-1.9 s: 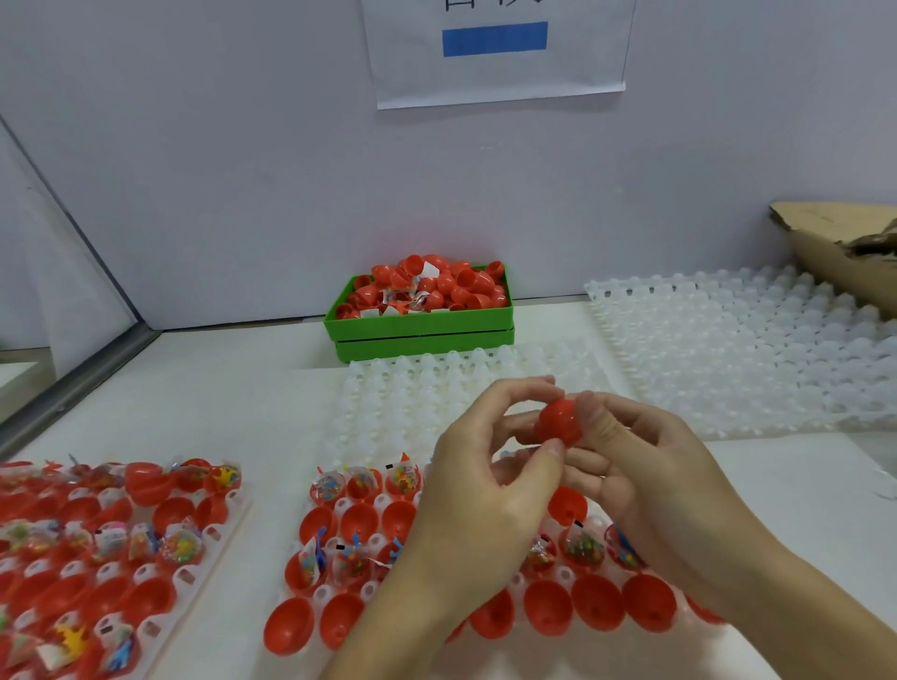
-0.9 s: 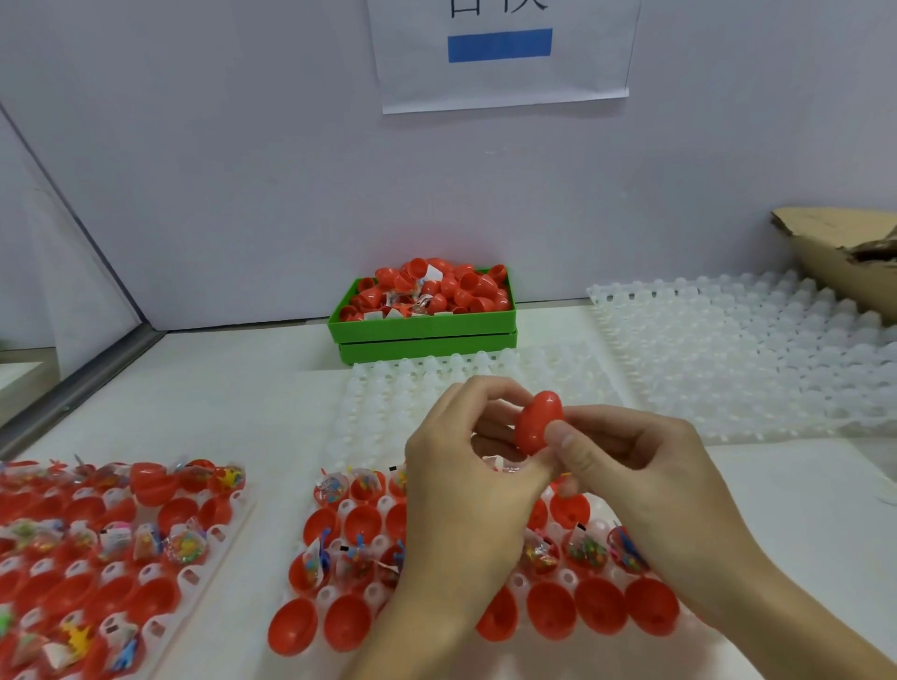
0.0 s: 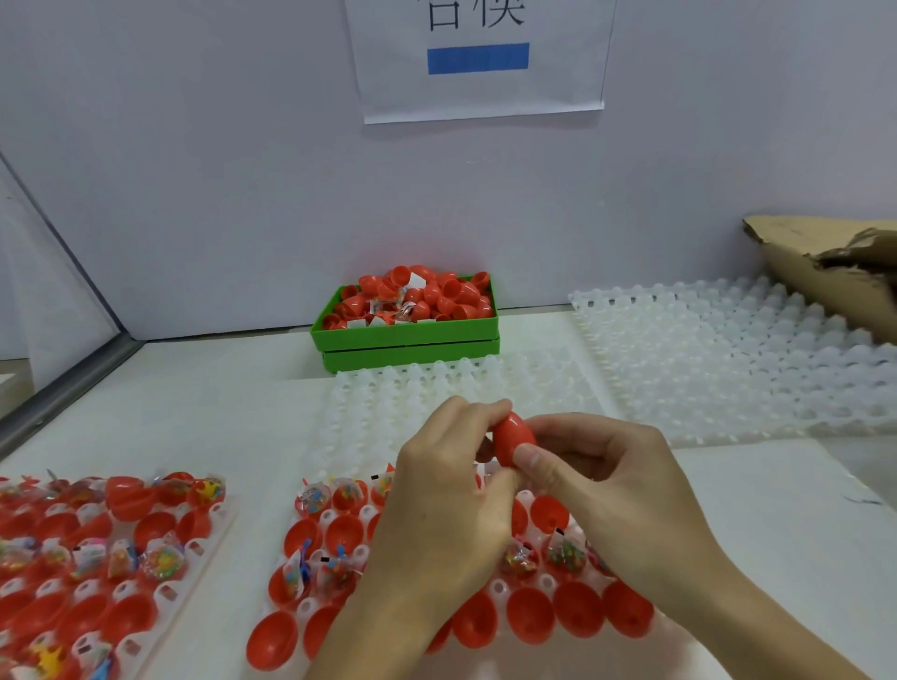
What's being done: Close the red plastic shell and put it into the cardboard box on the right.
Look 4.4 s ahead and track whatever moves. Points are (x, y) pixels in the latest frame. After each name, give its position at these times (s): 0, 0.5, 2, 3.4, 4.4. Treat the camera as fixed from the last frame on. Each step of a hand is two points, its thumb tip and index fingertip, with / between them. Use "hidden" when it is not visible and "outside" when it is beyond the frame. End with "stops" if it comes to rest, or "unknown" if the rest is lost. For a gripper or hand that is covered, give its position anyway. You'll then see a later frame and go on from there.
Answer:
red plastic egg shell: (513, 439) (522, 426) (743, 237) hidden hidden
red plastic egg shell with purple toy: (549, 508) (549, 508) (549, 508) (548, 469) (513, 431)
left hand: (518, 457)/(518, 403) (539, 450)/(528, 372) (482, 410)/(480, 366) (509, 451)/(520, 404) (478, 418)/(510, 394)
right hand: (512, 453)/(503, 436) (553, 420)/(506, 426) (749, 228)/(726, 239) (542, 472)/(532, 392) (532, 455)/(522, 426)

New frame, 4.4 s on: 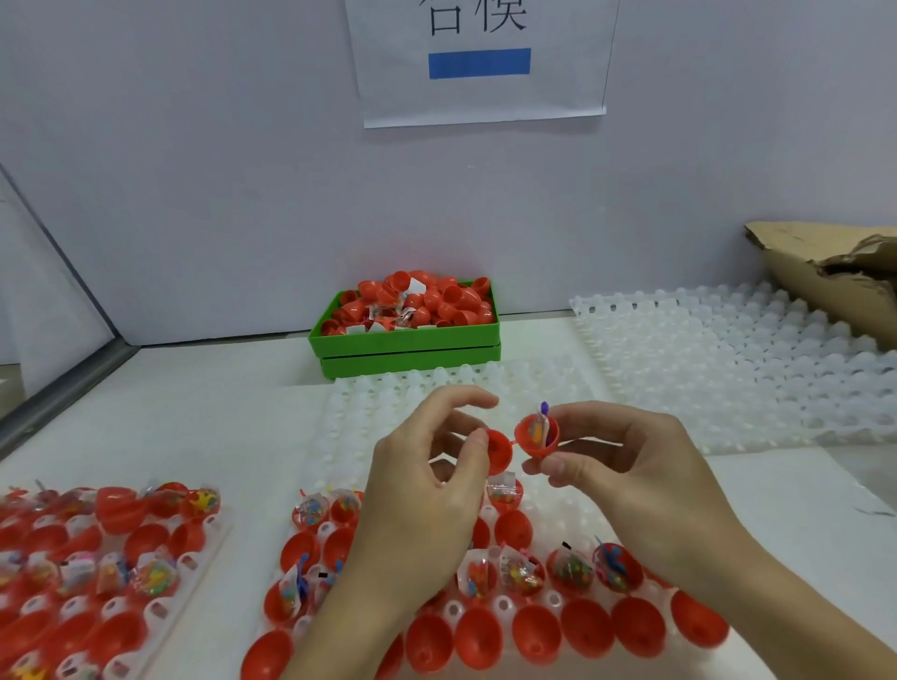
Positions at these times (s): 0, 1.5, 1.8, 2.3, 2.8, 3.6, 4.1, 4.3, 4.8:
red plastic egg shell with purple toy: (517, 442) (515, 439) (523, 456) (517, 459) (515, 463) (526, 421) (526, 440) (523, 442) (514, 452)
left hand: (482, 428)/(515, 403) (494, 436)/(538, 417) (510, 446)/(528, 432) (509, 441)/(527, 450) (523, 434)/(520, 433) (525, 448)/(509, 388) (525, 455)/(538, 405) (524, 458)/(535, 414) (517, 465)/(530, 433)
right hand: (537, 466)/(527, 436) (534, 457)/(529, 397) (531, 466)/(520, 392) (525, 471)/(518, 396) (529, 467)/(520, 411) (551, 446)/(537, 391) (541, 465)/(534, 390) (540, 466)/(528, 430) (538, 467)/(505, 436)

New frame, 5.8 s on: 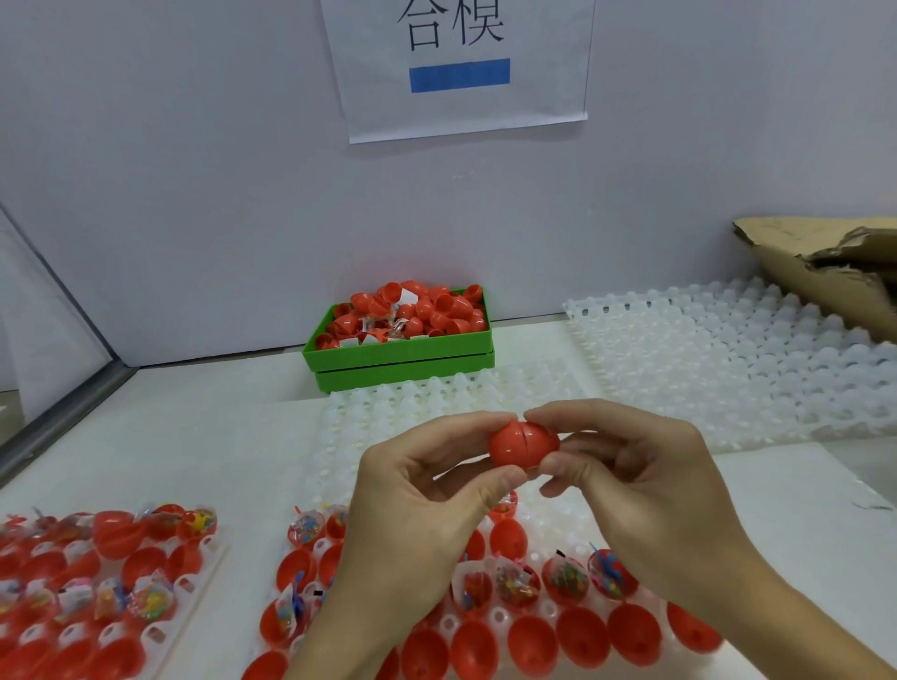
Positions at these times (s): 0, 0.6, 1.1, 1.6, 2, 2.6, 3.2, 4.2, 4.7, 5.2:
red plastic egg shell with purple toy: (523, 444) (520, 442) (522, 455) (527, 463) (529, 455) (524, 465) (522, 466) (523, 449) (510, 458) (528, 449)
left hand: (526, 482)/(520, 421) (524, 468)/(515, 415) (528, 490)/(521, 429) (536, 492)/(527, 434) (532, 488)/(528, 431) (523, 492)/(517, 436) (528, 494)/(516, 439) (528, 482)/(515, 422) (503, 477)/(518, 424) (514, 448)/(544, 413)
right hand: (541, 458)/(529, 420) (531, 462)/(529, 424) (532, 469)/(527, 440) (537, 476)/(526, 445) (541, 469)/(535, 447) (537, 477)/(525, 446) (537, 479)/(525, 449) (540, 463)/(529, 422) (537, 471)/(526, 444) (539, 459)/(490, 426)

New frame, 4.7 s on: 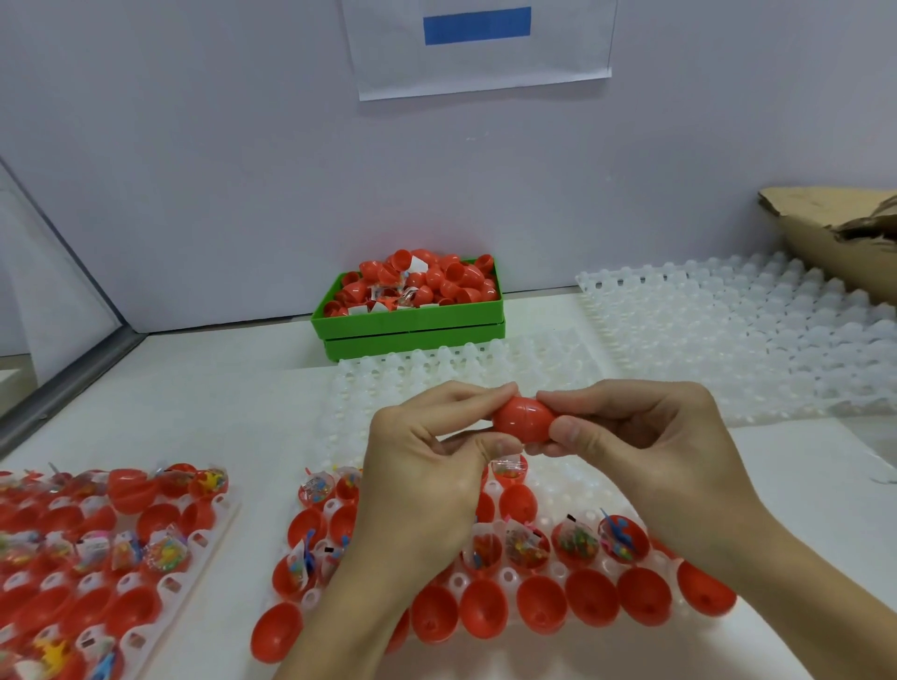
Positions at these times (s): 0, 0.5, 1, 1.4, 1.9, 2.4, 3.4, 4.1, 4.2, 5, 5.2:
red plastic egg shell with purple toy: (524, 421) (544, 411) (536, 423) (536, 414) (566, 411) (540, 416) (560, 410) (542, 402) (540, 401) (536, 413) (537, 415)
left hand: (516, 440)/(533, 387) (529, 412)/(561, 376) (532, 417)/(561, 383) (527, 403)/(553, 380) (557, 437)/(572, 393) (590, 420)/(570, 379) (579, 427)/(566, 387) (559, 424)/(541, 376) (546, 421)/(541, 380) (535, 434)/(540, 396) (538, 440)/(540, 411)
right hand: (553, 433)/(542, 406) (558, 419)/(505, 388) (549, 444)/(514, 396) (550, 402)/(502, 408) (587, 363)/(504, 412) (548, 416)/(501, 408) (589, 370)/(483, 411) (559, 388)/(539, 373) (567, 393)/(539, 373) (565, 406)/(540, 387) (567, 407)/(540, 388)

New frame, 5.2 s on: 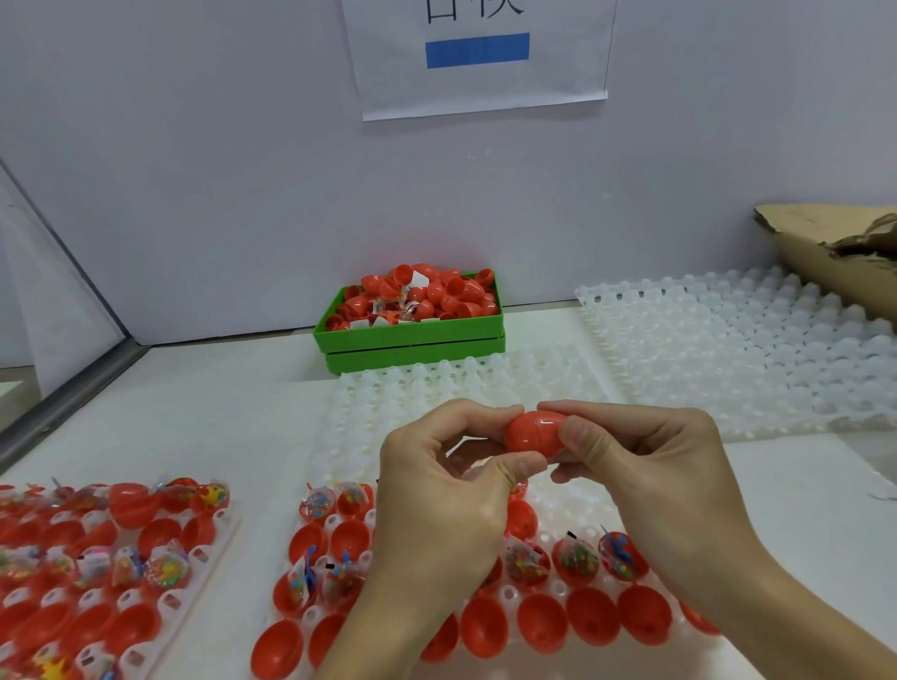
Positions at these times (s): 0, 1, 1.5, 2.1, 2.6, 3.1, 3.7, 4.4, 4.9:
red plastic egg shell with purple toy: (537, 433) (541, 433) (536, 433) (539, 441) (541, 454) (544, 445) (562, 430) (546, 447) (552, 447)
left hand: (538, 457)/(540, 429) (554, 446)/(543, 424) (558, 452)/(543, 424) (559, 462)/(537, 380) (555, 474)/(547, 402) (543, 472)/(542, 374) (550, 456)/(554, 375) (539, 464)/(570, 397) (565, 455)/(565, 394)
right hand: (566, 425)/(540, 407) (564, 431)/(543, 409) (547, 423)/(524, 406) (541, 441)/(499, 411) (538, 456)/(493, 434) (530, 492)/(509, 397) (561, 426)/(519, 395) (552, 421)/(495, 445) (555, 429)/(499, 432)

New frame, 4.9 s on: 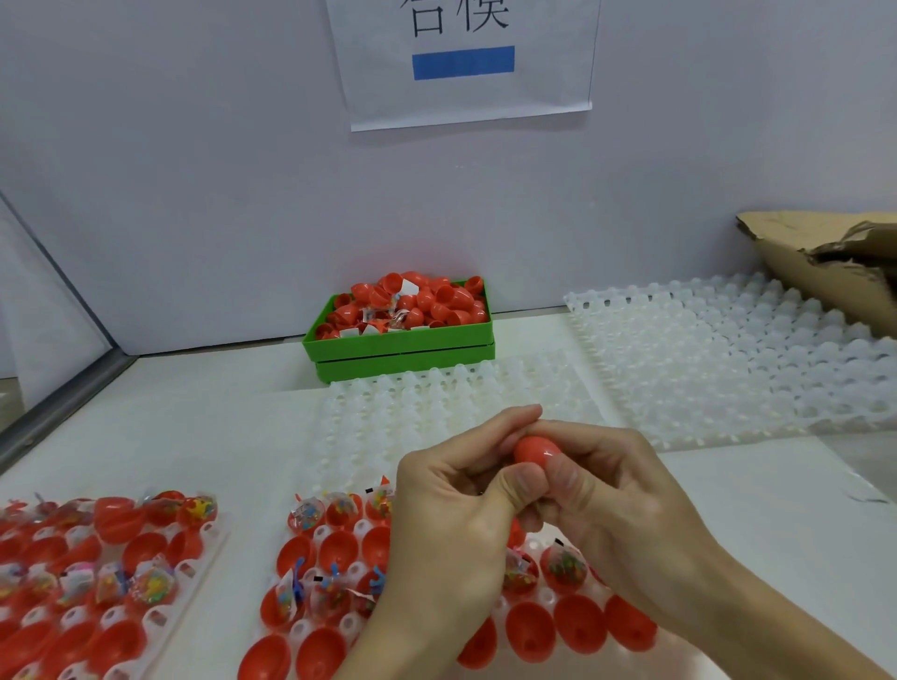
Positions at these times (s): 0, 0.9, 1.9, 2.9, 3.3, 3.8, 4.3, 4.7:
red plastic egg shell with purple toy: (537, 456) (533, 427) (522, 433) (520, 439) (525, 427) (530, 422) stops
left hand: (550, 464)/(549, 403) (530, 439)/(525, 398) (543, 451)/(531, 411) (497, 399)/(542, 448) (531, 439)/(535, 418) (537, 443)/(531, 401) (549, 449)/(537, 392) (547, 461)/(535, 392)
right hand: (537, 439)/(485, 442) (526, 469)/(512, 387) (541, 418)/(515, 416) (521, 445)/(515, 405) (542, 443)/(521, 402) (549, 429)/(529, 401) (550, 421)/(525, 403) (565, 419)/(537, 394)

